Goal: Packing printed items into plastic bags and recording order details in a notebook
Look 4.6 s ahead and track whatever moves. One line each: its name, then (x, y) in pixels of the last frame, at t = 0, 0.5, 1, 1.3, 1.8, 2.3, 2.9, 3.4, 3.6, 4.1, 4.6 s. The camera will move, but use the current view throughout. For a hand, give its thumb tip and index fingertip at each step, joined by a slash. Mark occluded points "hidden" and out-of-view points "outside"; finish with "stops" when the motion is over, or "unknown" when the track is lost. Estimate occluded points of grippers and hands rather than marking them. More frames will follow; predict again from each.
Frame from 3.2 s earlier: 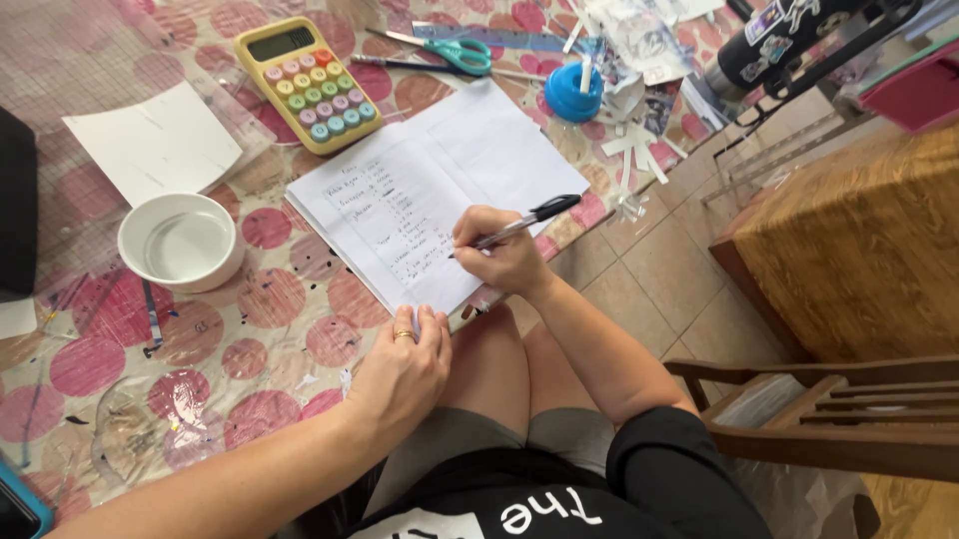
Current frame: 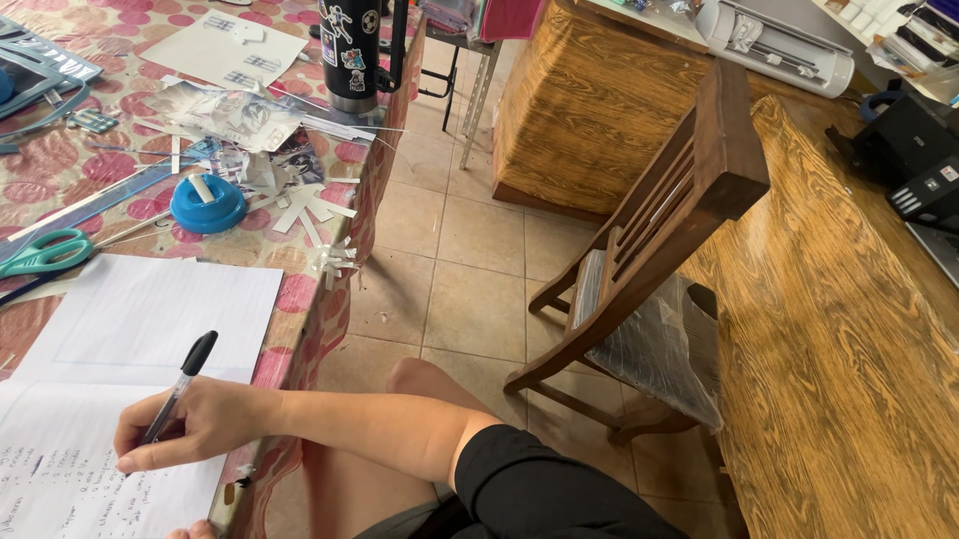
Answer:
black-capped ballpoint pen: (171, 401) (175, 398) (186, 407) (232, 390) (199, 412) (204, 412) (210, 397) stops
right hand: (126, 467)/(127, 469) (130, 464)/(131, 465) (131, 471)/(126, 459) (167, 444)/(155, 439) (151, 476)/(179, 462) (160, 475)/(189, 460) (164, 461)/(192, 450) (162, 463)/(191, 451) (160, 460)/(191, 446) (162, 455)/(194, 443) (162, 450)/(189, 442)

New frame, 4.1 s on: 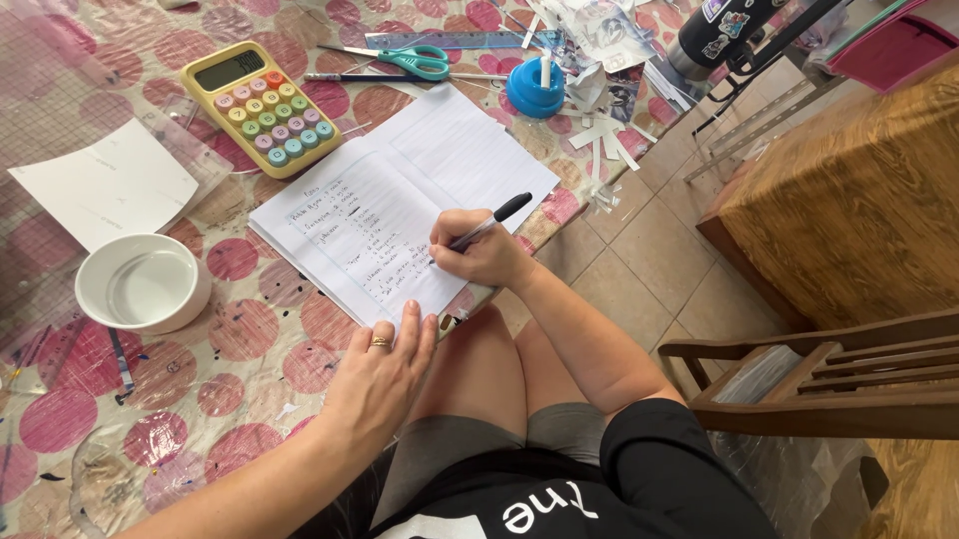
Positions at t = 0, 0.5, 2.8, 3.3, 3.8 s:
right hand: (433, 247)/(456, 254) (434, 243)/(454, 251) (768, 201)/(766, 195) outside outside

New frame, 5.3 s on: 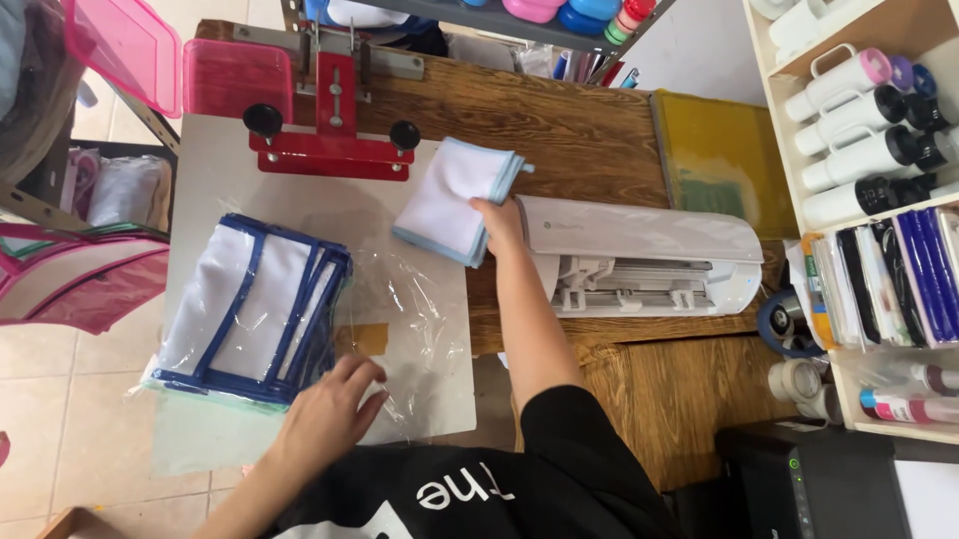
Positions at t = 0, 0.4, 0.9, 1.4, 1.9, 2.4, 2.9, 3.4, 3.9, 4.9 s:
stack of white cloths with light blue trim: (456, 201) (475, 260) (483, 343) (501, 375) (524, 384) (427, 332) (355, 329) (314, 302) (286, 304) (273, 306)
clear plastic bag of navy- and green-trimmed fabric items: (292, 319) (292, 319) (292, 319) (292, 319) (292, 319) (292, 328) (288, 329) (286, 341) (270, 347) (259, 354)
left hand: (384, 395)/(380, 379) (435, 304)/(417, 271) (462, 353)/(460, 309) (489, 398)/(472, 374) (410, 376)/(427, 337) (415, 393)/(432, 354) (426, 406)/(457, 351) (416, 419)/(455, 339) (417, 423)/(452, 347) (422, 435)/(452, 361)
right hand: (469, 204)/(485, 198) (469, 269)/(482, 247) (513, 358)/(499, 320) (490, 381)/(499, 346) (521, 381)/(534, 353) (424, 345)/(431, 316) (391, 318)/(399, 290) (314, 273)/(333, 269) (281, 277)/(283, 281) (281, 287)/(274, 287)

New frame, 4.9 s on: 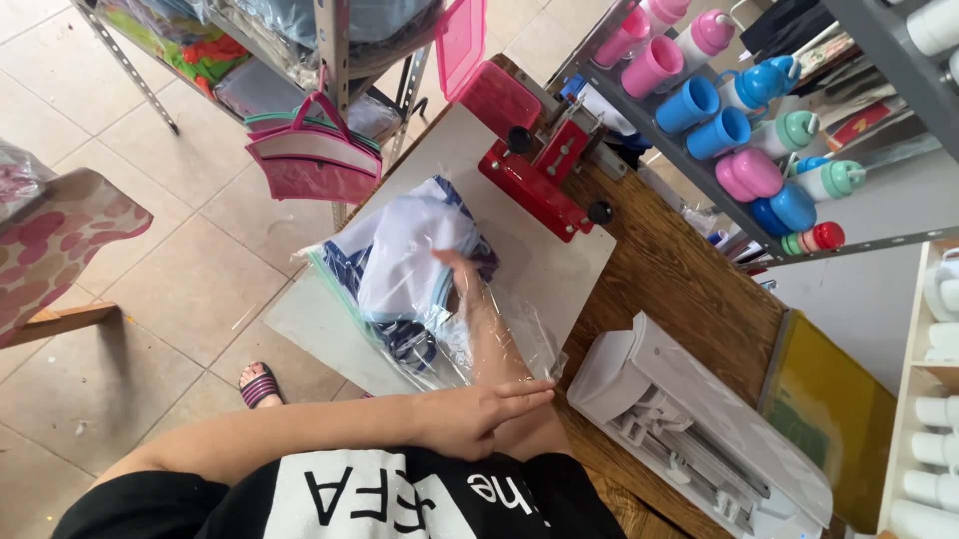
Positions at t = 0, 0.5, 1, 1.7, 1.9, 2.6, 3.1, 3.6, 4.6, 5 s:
clear plastic bag of navy- and green-trimmed fabric items: (420, 284) (427, 289) (428, 292) (439, 284) (441, 281) (432, 276) (435, 301) (439, 303) (435, 296) (445, 299)
left hand: (490, 434)/(553, 393) (349, 246)/(349, 237) (349, 256)/(353, 245) (349, 259)/(355, 253) (347, 259)/(351, 253) (356, 272)/(349, 237) (388, 292)/(401, 253) (391, 296)/(409, 262) (435, 391)/(458, 357) (510, 290)/(522, 270)
right hand: (436, 251)/(426, 248) (428, 254)/(416, 261) (415, 238)/(409, 248) (428, 241)/(415, 238) (432, 239)/(411, 236) (426, 236)/(401, 229) (426, 270)/(439, 261) (446, 250)/(449, 251) (574, 374)/(528, 351) (466, 451)/(461, 442)

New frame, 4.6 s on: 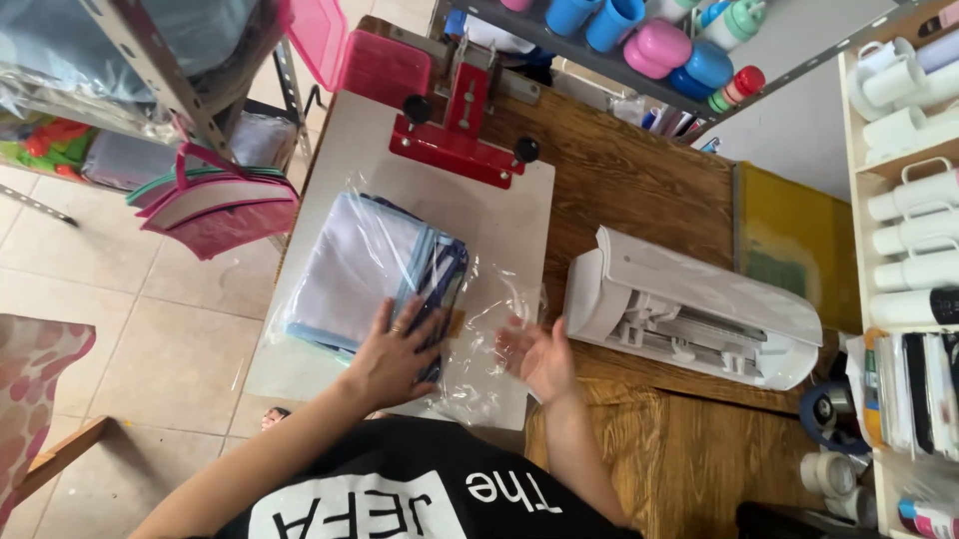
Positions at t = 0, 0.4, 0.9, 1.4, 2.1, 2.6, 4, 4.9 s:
stack of white cloths with light blue trim: (357, 274) (354, 258) (367, 293) (436, 360) hidden hidden hidden hidden
clear plastic bag of navy- and green-trimmed fabric items: (397, 299) (408, 298) (417, 310) (458, 321) (469, 334) (477, 381) (420, 326) (430, 299)
left hand: (435, 387)/(444, 347) (469, 262)/(473, 236) (471, 231)/(468, 230) (370, 237)/(379, 206) (408, 252)/(432, 237) (487, 376)/(515, 336) (324, 244)/(320, 237) (360, 257)/(363, 285)
right hand: (557, 318)/(507, 313) (485, 429)/(478, 421) (531, 401)/(522, 406) (590, 361)/(594, 363) (661, 318)/(674, 327) (400, 386)/(503, 346) (551, 358)/(567, 332) (519, 340)/(514, 339)

